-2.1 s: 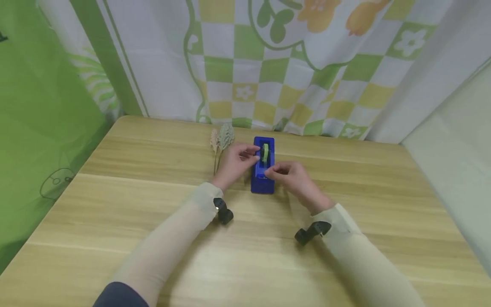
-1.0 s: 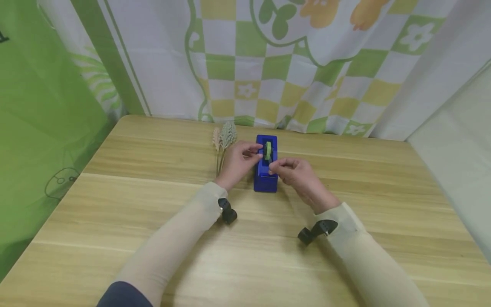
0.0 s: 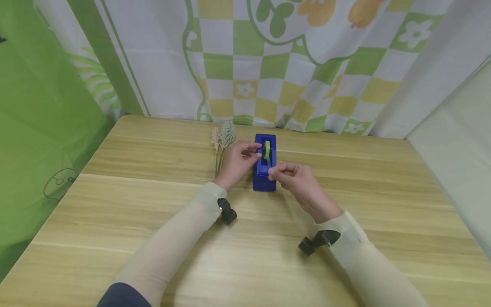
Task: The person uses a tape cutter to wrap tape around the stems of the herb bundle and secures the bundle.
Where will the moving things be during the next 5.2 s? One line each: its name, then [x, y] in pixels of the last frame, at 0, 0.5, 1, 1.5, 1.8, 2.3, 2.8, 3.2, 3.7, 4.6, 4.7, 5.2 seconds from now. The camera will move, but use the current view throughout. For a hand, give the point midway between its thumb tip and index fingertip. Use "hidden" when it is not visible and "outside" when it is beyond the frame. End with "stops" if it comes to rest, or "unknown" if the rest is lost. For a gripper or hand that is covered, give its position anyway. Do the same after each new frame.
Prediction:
clear adhesive tape strip: [269, 165] [269, 167] [269, 170] [269, 172] [269, 174] [271, 175] [270, 178] [271, 182] [270, 185] [270, 190] [270, 190] [269, 194]
right hand: [273, 172] [273, 177] [273, 182] [273, 189] [273, 190] [275, 193] [276, 199] [276, 204] [276, 209] [274, 220] [274, 221] [273, 230]

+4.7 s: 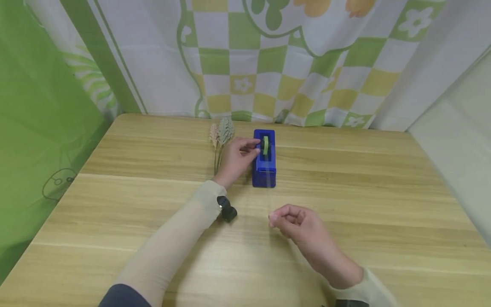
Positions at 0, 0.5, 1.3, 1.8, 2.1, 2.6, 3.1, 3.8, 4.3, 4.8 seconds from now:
bundle of pink and green herb stalks: [219, 148] [219, 148] [218, 153] [219, 153] [218, 153] [218, 148] [218, 127] [212, 130] [213, 133] [210, 135]
left hand: [263, 146] [263, 146] [226, 156] [223, 170] [221, 170] [220, 165] [214, 147] [201, 148] [201, 148] [198, 156]

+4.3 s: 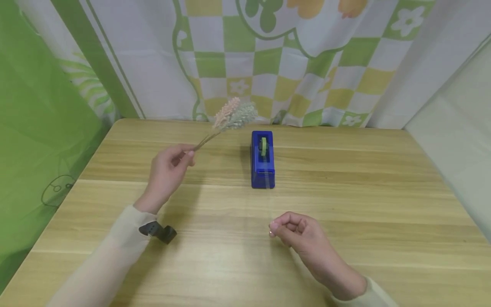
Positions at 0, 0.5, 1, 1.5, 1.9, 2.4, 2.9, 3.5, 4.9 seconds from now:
bundle of pink and green herb stalks: [210, 136] [207, 138] [202, 173] [205, 200] [224, 206] [247, 203] [277, 203] [292, 205] [297, 208]
left hand: [199, 150] [196, 158] [183, 188] [182, 209] [202, 212] [226, 208] [255, 206] [267, 208] [269, 212]

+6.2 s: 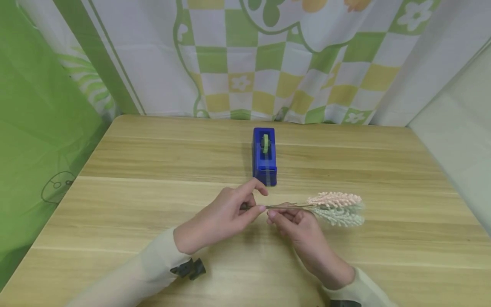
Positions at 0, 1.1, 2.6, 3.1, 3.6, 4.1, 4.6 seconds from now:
right hand: [272, 212] [271, 210] [276, 217] [275, 202] stops

